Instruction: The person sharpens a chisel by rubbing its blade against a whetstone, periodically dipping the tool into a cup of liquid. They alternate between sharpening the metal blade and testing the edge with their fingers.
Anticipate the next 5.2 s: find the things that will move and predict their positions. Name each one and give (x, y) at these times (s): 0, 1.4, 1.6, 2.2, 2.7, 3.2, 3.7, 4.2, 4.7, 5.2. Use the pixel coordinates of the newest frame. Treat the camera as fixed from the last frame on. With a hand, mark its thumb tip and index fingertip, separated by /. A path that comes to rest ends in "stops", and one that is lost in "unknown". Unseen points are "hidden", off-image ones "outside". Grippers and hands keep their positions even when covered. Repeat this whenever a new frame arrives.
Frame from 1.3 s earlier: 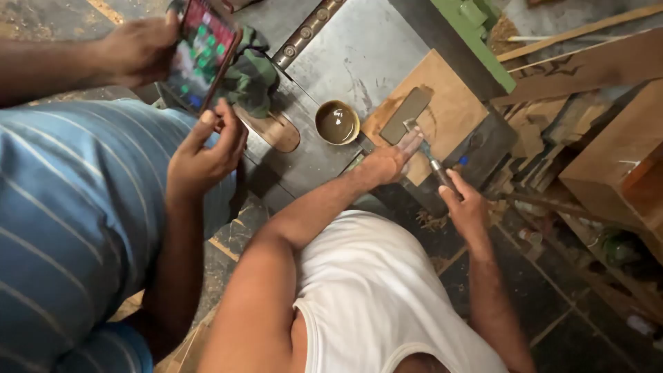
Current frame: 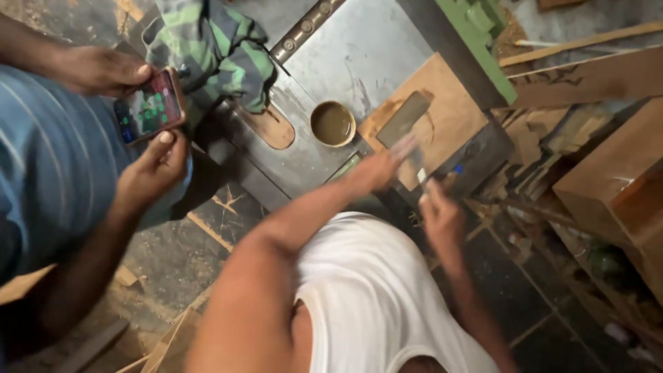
chisel with dark handle: (421, 172) (409, 189) (440, 151) (435, 160) (429, 167) (428, 162) (430, 163) (426, 166) (423, 173) (418, 173)
left hand: (391, 173)/(411, 140) (378, 191)/(399, 159) (410, 151)/(431, 123) (398, 159)/(426, 128) (400, 163)/(421, 134) (404, 158)/(418, 138) (403, 155)/(425, 128) (408, 159)/(426, 131) (403, 165)/(423, 139) (398, 167)/(417, 139)
right hand: (423, 195)/(430, 180) (413, 218)/(419, 201) (437, 180)/(446, 165) (437, 186)/(444, 171) (426, 188)/(433, 173) (423, 183)/(433, 166) (428, 186)/(436, 172) (423, 188)/(432, 174) (419, 196)/(429, 181) (415, 197)/(424, 182)

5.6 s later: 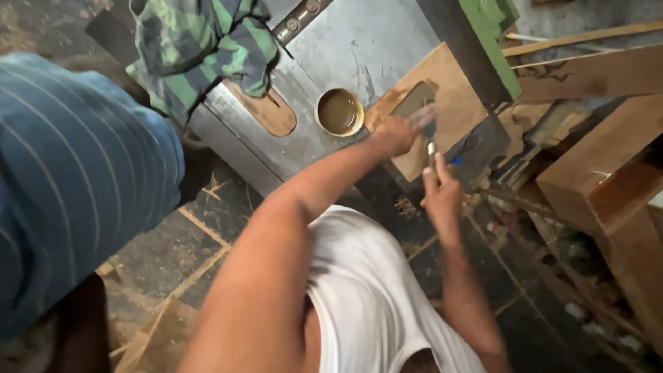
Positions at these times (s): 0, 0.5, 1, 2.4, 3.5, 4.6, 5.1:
chisel with dark handle: (431, 146) (428, 143) (429, 145) (422, 140) (430, 138) (382, 170) (379, 173)
left hand: (408, 135)/(428, 113) (404, 133)/(428, 107) (408, 134)/(431, 109) (400, 130)/(421, 103) (410, 124)/(430, 104) (336, 106)/(336, 108) (345, 110)/(325, 122)
right hand: (427, 170)/(437, 155) (423, 168)/(435, 152) (424, 170)/(437, 155) (419, 164)/(429, 148) (426, 167)/(436, 151) (391, 208)/(404, 187) (392, 208)/(403, 189)

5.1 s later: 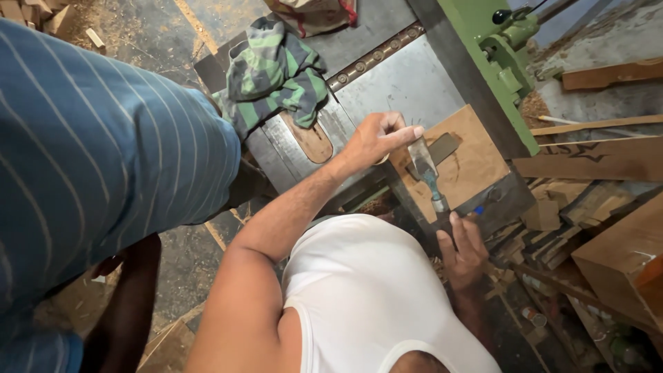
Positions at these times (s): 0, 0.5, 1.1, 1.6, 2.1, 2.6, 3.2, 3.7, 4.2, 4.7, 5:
chisel with dark handle: (435, 192) (437, 193) (436, 194) (434, 192) (449, 199) (433, 178) (382, 132) (407, 146) (457, 217) (467, 236) (469, 238)
small round yellowish cup: (389, 138) (389, 138) (389, 138) (389, 138) (389, 138) (389, 138) (375, 133) (386, 160) stops
left hand: (418, 132)/(398, 144) (410, 119)/(407, 143) (416, 135)/(411, 147) (413, 132)/(408, 148) (392, 129)/(414, 155) (361, 118)/(367, 120) (361, 135)/(356, 123) (355, 129)/(348, 118) (412, 180)/(406, 182) (461, 216)/(461, 222) (461, 222)/(460, 227)
right hand: (441, 230)/(452, 214) (445, 231)/(457, 212) (443, 231)/(455, 212) (440, 230)/(454, 212) (454, 220)/(477, 202) (446, 208)/(459, 187) (390, 141)/(397, 138) (427, 160)/(433, 146) (458, 245)/(471, 239) (460, 258)/(479, 254) (463, 258)/(483, 254)

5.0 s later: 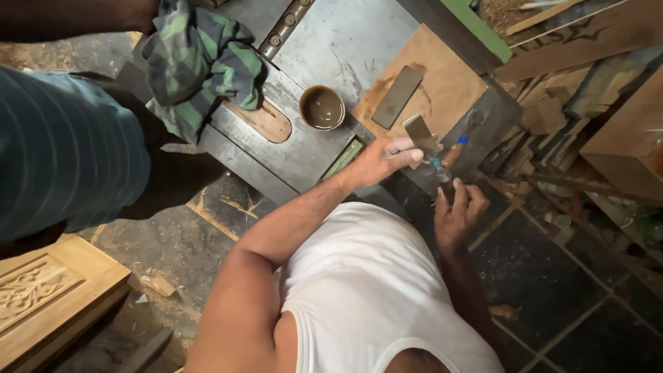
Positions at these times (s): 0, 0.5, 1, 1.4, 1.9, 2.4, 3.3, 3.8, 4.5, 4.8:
chisel with dark handle: (438, 168) (428, 160) (433, 155) (445, 134) (441, 133) (434, 134) (428, 129) (427, 132) (404, 162) (417, 143)
left hand: (420, 156)/(424, 159) (407, 160)/(417, 134) (409, 151)/(429, 123) (425, 130)/(443, 98) (422, 126)/(423, 120) (413, 125)/(415, 121) (403, 126)/(408, 116) (404, 127)/(410, 119) (380, 154)/(399, 129) (401, 135)/(403, 130)
right hand: (440, 189)/(458, 180) (435, 191)/(436, 170) (439, 180)/(440, 158) (449, 152)/(454, 135) (446, 149)/(450, 133) (438, 153)/(443, 137) (432, 147)/(434, 132) (428, 149)/(432, 132) (408, 180)/(411, 162) (418, 160)/(423, 144)

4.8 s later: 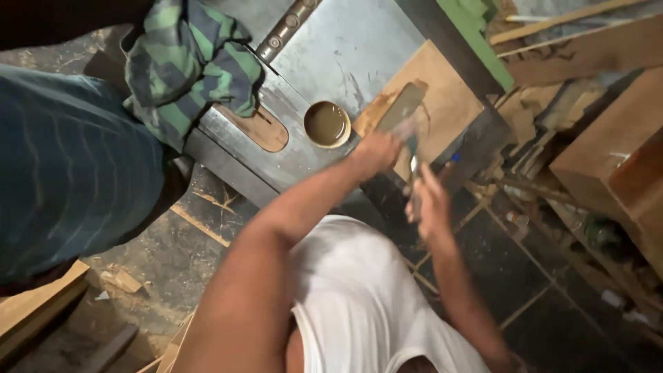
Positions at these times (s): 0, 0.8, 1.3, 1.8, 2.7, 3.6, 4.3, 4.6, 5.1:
chisel with dark handle: (414, 162) (420, 146) (420, 150) (421, 148) (420, 154) (408, 163) (412, 159) (417, 147) (418, 145)
left hand: (397, 150)/(398, 145) (396, 143)/(400, 133) (400, 134)/(399, 132) (401, 133)/(398, 131) (399, 144)/(397, 143) (387, 155)/(386, 150) (390, 147)/(392, 141) (402, 125)/(394, 130) (397, 132)/(395, 129)
right hand: (418, 183)/(422, 165) (426, 168)/(428, 150) (425, 171)/(426, 152) (427, 170)/(429, 151) (426, 176)/(427, 157) (412, 183)/(413, 166) (416, 182)/(419, 162) (422, 170)/(425, 151) (422, 168)/(423, 148)

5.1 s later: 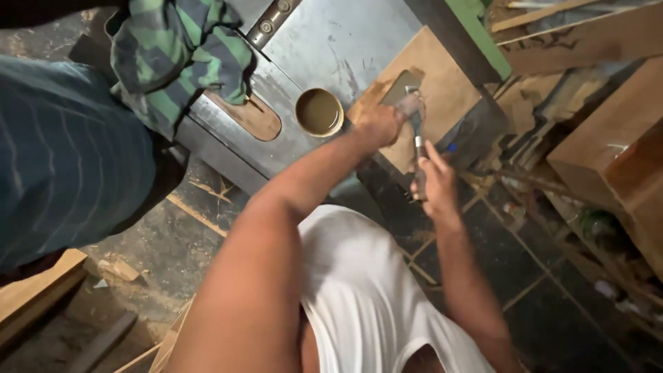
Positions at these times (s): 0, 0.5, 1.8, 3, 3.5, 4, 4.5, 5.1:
chisel with dark handle: (418, 140) (420, 139) (398, 172) (411, 151) (416, 139) (331, 129) (281, 103) (284, 108)
small round yellowish cup: (319, 112) (319, 112) (319, 112) (319, 112) (319, 112) (319, 112) (293, 90) (289, 97)
left hand: (397, 126)/(395, 124) (403, 122)/(398, 121) (374, 157)/(385, 143) (392, 133)/(396, 125) (401, 123)/(399, 119) (291, 151)/(274, 135) (284, 125)/(245, 80) (281, 130)/(248, 86)
right hand: (423, 162)/(424, 143) (423, 160)/(425, 141) (403, 193)/(406, 171) (416, 174)/(420, 155) (418, 163)/(421, 144) (364, 163)/(364, 138) (291, 114)/(296, 107) (294, 122)/(305, 110)

